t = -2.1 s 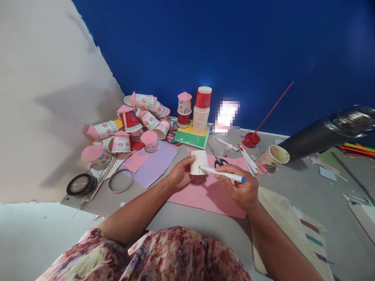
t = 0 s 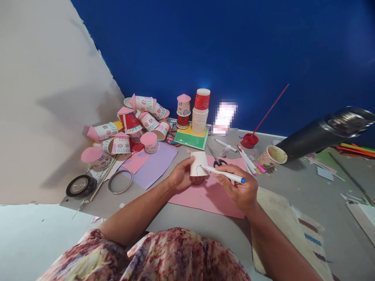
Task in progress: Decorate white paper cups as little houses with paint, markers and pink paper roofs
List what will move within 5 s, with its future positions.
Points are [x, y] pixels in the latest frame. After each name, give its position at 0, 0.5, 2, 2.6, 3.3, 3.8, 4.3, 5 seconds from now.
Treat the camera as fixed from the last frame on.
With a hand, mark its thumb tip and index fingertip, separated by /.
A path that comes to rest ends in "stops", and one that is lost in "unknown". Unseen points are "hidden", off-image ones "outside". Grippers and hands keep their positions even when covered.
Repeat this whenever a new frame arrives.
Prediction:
right hand: [216, 174]/[215, 171] [217, 174]/[216, 171] [220, 173]/[218, 170] stops

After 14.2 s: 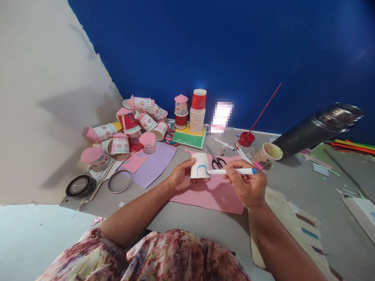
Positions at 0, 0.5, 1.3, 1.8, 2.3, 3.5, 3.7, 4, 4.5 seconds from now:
white marker with blue end: [232, 171] [232, 171] [228, 173] [226, 178] [228, 176] [232, 171] [230, 173] [231, 173] [229, 176]
right hand: [227, 167]/[224, 172] [227, 167]/[224, 171] [222, 171]/[219, 173] [220, 174]/[217, 179] [222, 172]/[219, 176] [226, 168]/[223, 172] [225, 170]/[222, 174] stops

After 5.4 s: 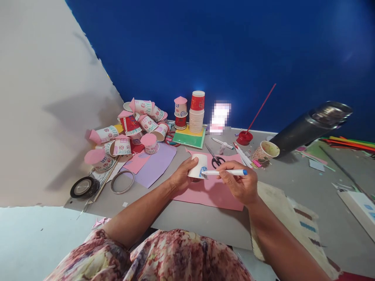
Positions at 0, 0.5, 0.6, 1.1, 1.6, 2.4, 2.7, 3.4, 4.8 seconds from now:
white paper cup with blue drawing: [198, 166] [199, 167] [199, 167] [200, 167] [199, 167] [200, 167] [200, 167] [200, 168] [196, 159]
white marker with blue end: [224, 173] [225, 171] [225, 170] [227, 170] [228, 169] [225, 174] [225, 173] [226, 171] [234, 157]
left hand: [199, 157]/[201, 163] [200, 159]/[202, 164] [200, 158]/[203, 163] [200, 158]/[203, 163] [201, 159]/[203, 163] [202, 159]/[202, 165] [202, 159]/[202, 165] [201, 158]/[204, 163] [194, 158]/[201, 154]
right hand: [220, 170]/[217, 173] [219, 169]/[217, 172] [219, 168]/[218, 171] [222, 166]/[219, 170] [223, 166]/[221, 170] [219, 171]/[217, 175] [219, 171]/[218, 174] [221, 168]/[219, 172] [232, 153]/[227, 152]

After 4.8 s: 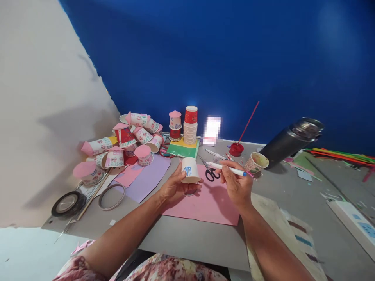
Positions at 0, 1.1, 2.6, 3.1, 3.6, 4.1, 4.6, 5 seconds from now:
white paper cup with blue drawing: [190, 170] [197, 174] [193, 176] stops
white marker with blue end: [226, 169] [215, 169] stops
left hand: [187, 170]/[195, 165] [203, 190]/[195, 160] [194, 191]/[192, 165] stops
right hand: [224, 165]/[220, 163] [211, 170]/[208, 165] [211, 171]/[210, 171] stops

